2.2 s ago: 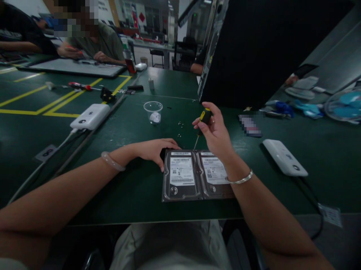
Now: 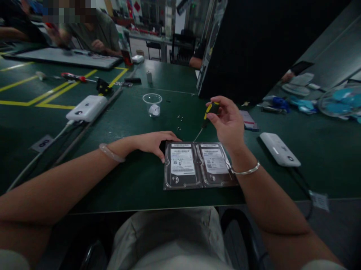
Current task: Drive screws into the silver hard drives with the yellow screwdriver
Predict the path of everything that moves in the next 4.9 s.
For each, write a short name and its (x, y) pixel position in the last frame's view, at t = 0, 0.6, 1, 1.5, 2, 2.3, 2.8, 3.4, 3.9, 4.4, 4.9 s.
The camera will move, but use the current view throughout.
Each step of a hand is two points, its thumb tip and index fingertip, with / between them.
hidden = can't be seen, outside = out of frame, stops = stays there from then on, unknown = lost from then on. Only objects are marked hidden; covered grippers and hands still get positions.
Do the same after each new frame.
right hand: (205, 117)/(212, 100) (205, 118)/(207, 100) (202, 122)/(205, 103) (204, 119)/(201, 104) (210, 114)/(207, 100) (204, 117)/(208, 102) (210, 114)/(208, 98) (209, 115)/(207, 101) (207, 116)/(206, 95) (205, 118)/(210, 99) (204, 118)/(209, 100)

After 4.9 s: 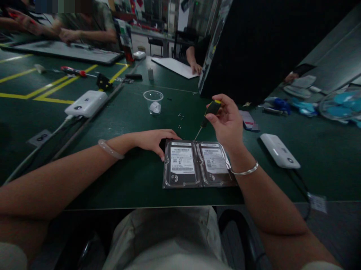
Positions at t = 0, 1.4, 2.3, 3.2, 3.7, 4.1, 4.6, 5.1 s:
right hand: (205, 116)/(212, 98) (210, 115)/(208, 96) (212, 115)/(208, 98) (210, 111)/(215, 98) (213, 112)/(212, 97) (208, 115)/(222, 103) (206, 118)/(215, 101) (214, 112)/(217, 99)

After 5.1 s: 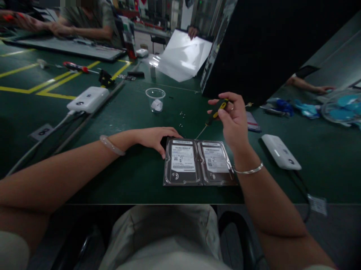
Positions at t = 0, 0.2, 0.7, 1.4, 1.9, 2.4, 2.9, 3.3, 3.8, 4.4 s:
right hand: (217, 110)/(220, 98) (217, 108)/(224, 98) (211, 115)/(218, 99) (212, 113)/(224, 101) (222, 108)/(223, 95) (216, 110)/(219, 95) (216, 109)/(221, 97) (222, 107)/(221, 93) (219, 109)/(223, 96) (216, 112)/(217, 98)

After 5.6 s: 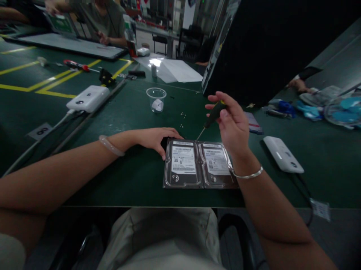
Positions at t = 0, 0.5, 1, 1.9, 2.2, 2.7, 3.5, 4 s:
right hand: (221, 112)/(216, 94) (216, 113)/(211, 95) (221, 111)/(216, 94) (217, 113)/(226, 102) (216, 112)/(218, 100) (211, 120)/(214, 109) (220, 114)/(217, 102) (209, 117)/(217, 106)

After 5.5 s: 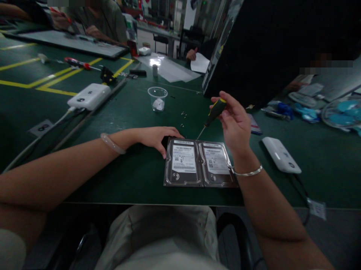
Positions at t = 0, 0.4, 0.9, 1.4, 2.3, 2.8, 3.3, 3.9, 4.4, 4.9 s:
right hand: (223, 113)/(222, 94) (211, 117)/(227, 103) (219, 115)/(217, 99) (211, 117)/(217, 103) (225, 109)/(223, 102) (227, 108)/(223, 99) (224, 110)/(225, 94) (221, 112)/(225, 98) (218, 112)/(227, 100) (222, 111)/(223, 97)

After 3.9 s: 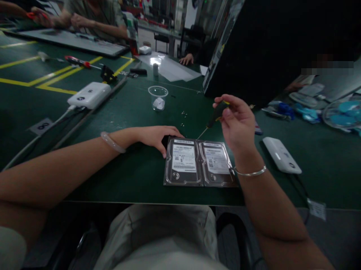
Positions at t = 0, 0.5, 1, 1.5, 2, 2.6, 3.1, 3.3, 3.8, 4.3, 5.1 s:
right hand: (222, 111)/(226, 98) (219, 111)/(228, 100) (223, 111)/(224, 96) (220, 113)/(221, 94) (217, 112)/(224, 96) (216, 113)/(223, 96) (223, 113)/(222, 97) (229, 112)/(228, 107) (226, 108)/(225, 94) (222, 110)/(223, 93) (221, 111)/(224, 98)

